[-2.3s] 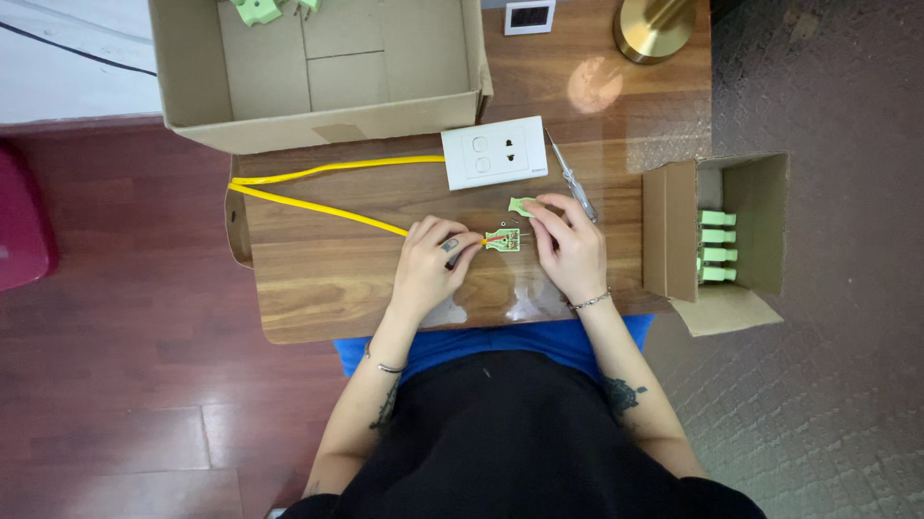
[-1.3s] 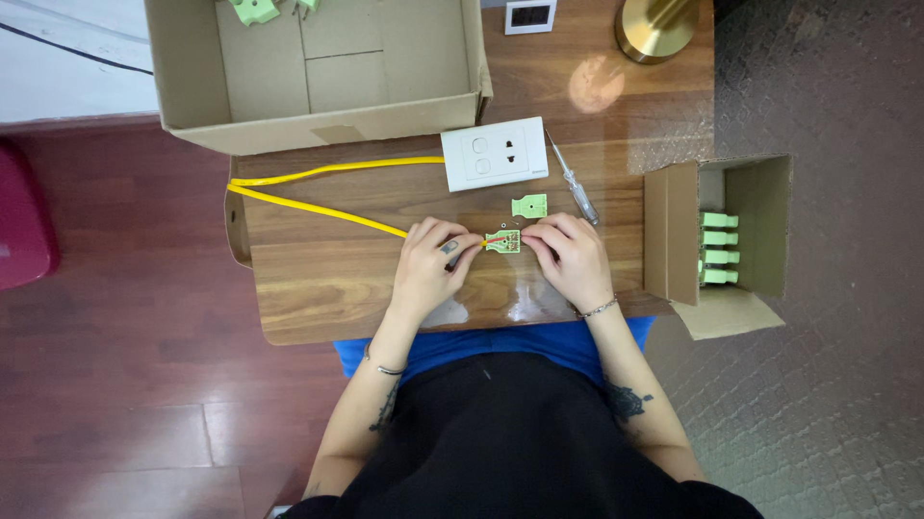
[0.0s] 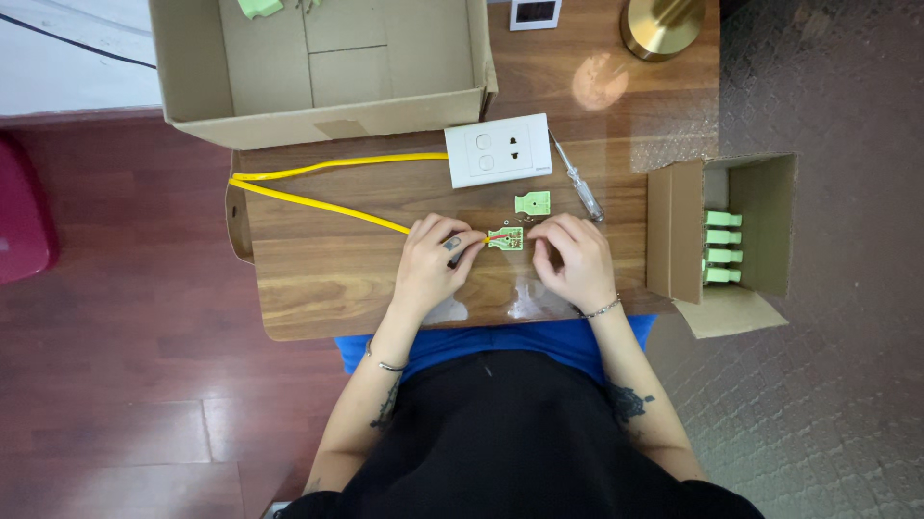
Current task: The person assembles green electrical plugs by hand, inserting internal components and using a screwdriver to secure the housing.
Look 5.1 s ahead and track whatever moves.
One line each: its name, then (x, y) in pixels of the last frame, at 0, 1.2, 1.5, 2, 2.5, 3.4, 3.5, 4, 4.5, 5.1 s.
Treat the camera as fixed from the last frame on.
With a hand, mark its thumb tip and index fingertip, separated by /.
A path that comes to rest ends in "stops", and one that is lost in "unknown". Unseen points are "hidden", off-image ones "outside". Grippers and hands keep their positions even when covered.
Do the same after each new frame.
left hand: (478, 241)/(480, 240) (478, 243)/(482, 240) (477, 245)/(481, 242) (467, 251)/(477, 245) (466, 250)/(477, 248) (496, 197)/(497, 203) (493, 194)/(496, 198) (474, 202)/(482, 196) (489, 237)/(489, 221) (503, 252)/(504, 229)
right hand: (537, 240)/(530, 237) (541, 231)/(540, 231) (542, 230)/(541, 230) (522, 245)/(523, 228) (518, 251)/(519, 228) (520, 250)/(520, 229) (519, 250)/(520, 229) (518, 249)/(519, 228) (520, 249)/(521, 228) (536, 239)/(534, 236)

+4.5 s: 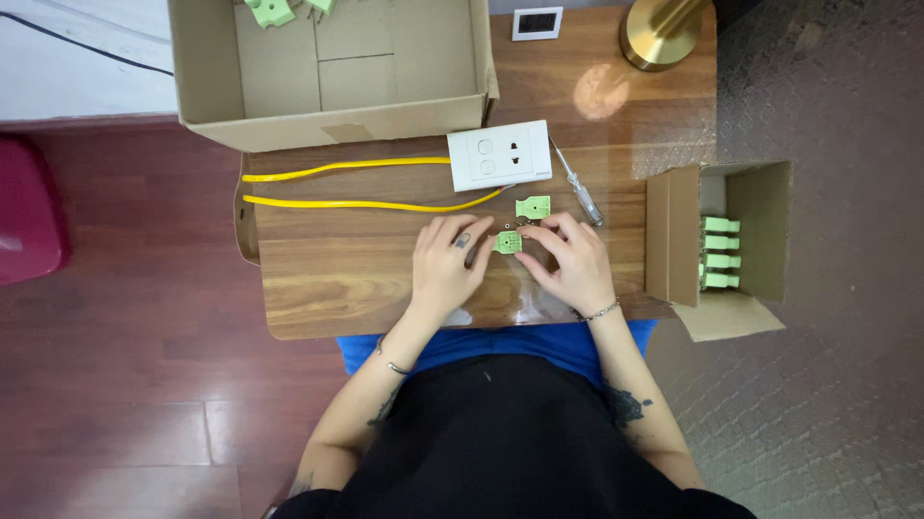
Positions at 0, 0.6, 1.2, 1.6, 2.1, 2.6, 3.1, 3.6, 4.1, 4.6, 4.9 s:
left hand: (490, 239)/(490, 223) (504, 254)/(504, 232) stops
right hand: (520, 251)/(521, 230) (536, 242)/(535, 239) (529, 241)/(527, 240) (527, 246)/(526, 243) (528, 246)/(527, 244) (541, 229)/(542, 228) (544, 226)/(545, 225) (546, 230)/(546, 233) (532, 231)/(534, 235) stops

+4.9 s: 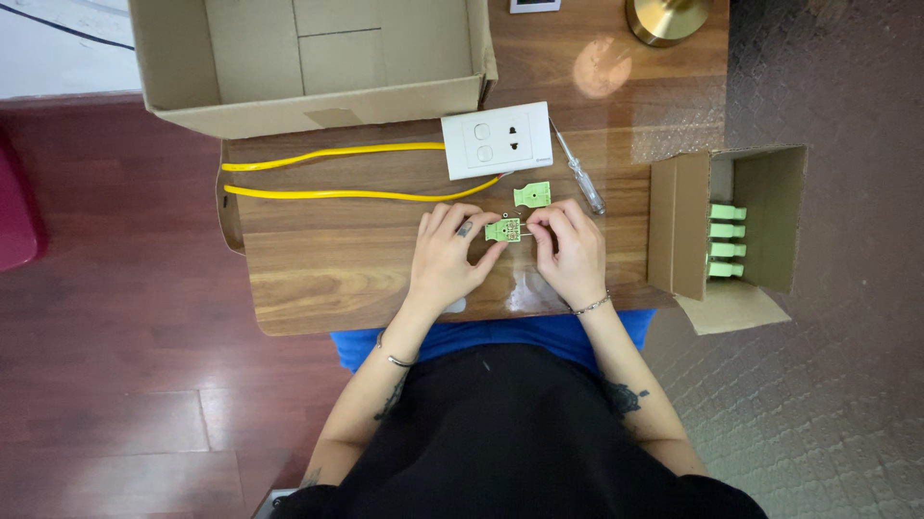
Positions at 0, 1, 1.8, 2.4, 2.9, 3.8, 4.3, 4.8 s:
green plug cover half: (533, 195) (535, 199) (533, 200) (527, 211) (507, 230) stops
left hand: (501, 244)/(498, 219) (501, 244)/(498, 219) (501, 245)/(498, 220) (499, 247)/(498, 209) (496, 250)/(497, 206) (501, 246)/(496, 230) (498, 244)/(499, 231) (481, 233)/(498, 225)
right hand: (531, 222)/(531, 224) (545, 209)/(540, 195) (541, 208)/(542, 185) (527, 228)/(534, 199) (513, 244)/(514, 220) (512, 246)/(507, 229) (518, 240)/(513, 233) (512, 245)/(513, 225)

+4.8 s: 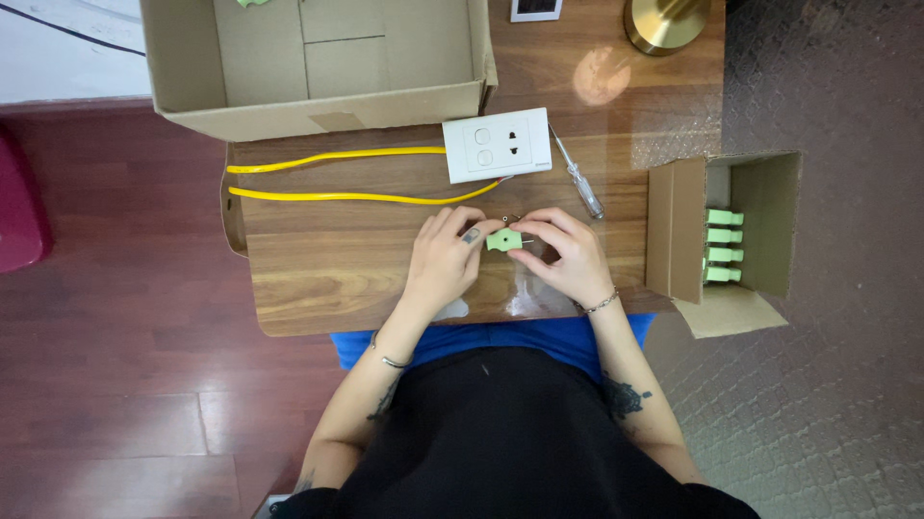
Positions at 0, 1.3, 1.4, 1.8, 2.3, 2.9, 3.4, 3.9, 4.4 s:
green plug base half: (504, 242) (504, 235) (505, 236) (511, 236) (513, 237) (510, 237) (508, 239) (514, 243) (503, 220)
green plug cover half: (504, 239) (504, 232) (505, 233) (511, 233) (513, 234) (510, 234) (508, 236) (514, 240) (501, 217)
left hand: (481, 237)/(497, 228) (479, 227)/(477, 223) (476, 227)/(476, 223) (501, 240)/(501, 236) (503, 239)/(504, 235) (500, 248)/(502, 243) (496, 249)/(501, 237) (492, 245)/(507, 237) (501, 237)/(496, 218)
right hand: (512, 249)/(513, 229) (512, 242)/(514, 222) (512, 242)/(514, 222) (512, 243)/(513, 223) (514, 244)/(515, 224) (511, 245)/(514, 225) (513, 248)/(513, 222) (512, 254)/(516, 231) (536, 223)/(529, 212)

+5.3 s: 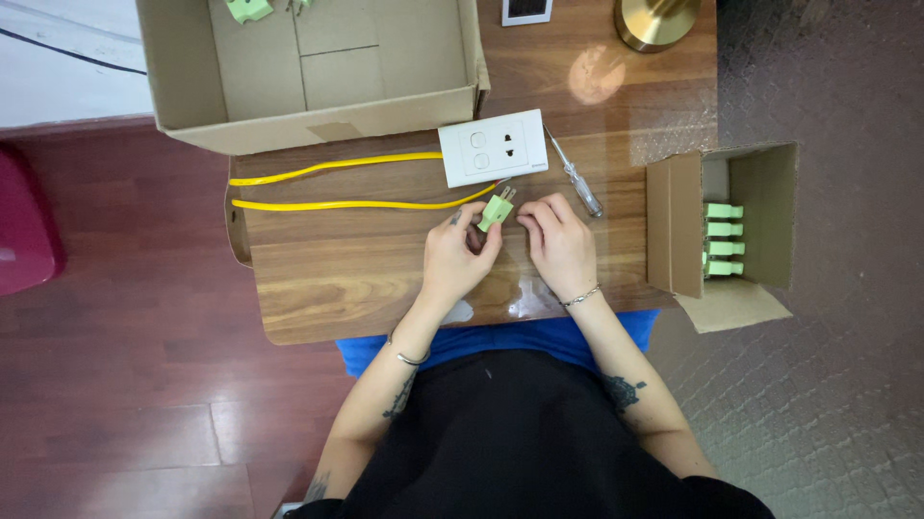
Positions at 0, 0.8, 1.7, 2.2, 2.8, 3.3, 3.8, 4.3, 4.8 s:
clear-handled screwdriver: (575, 176) (575, 176) (575, 176) (574, 175) (593, 203) (548, 248) (541, 246) stops
right hand: (522, 216)/(521, 216) (506, 229)/(509, 229) (527, 216)/(529, 213) (574, 193)/(590, 184) (599, 216)/(609, 211) (557, 264)/(560, 255) (552, 260)/(551, 254) (549, 260)/(551, 253) (548, 253)/(552, 241)

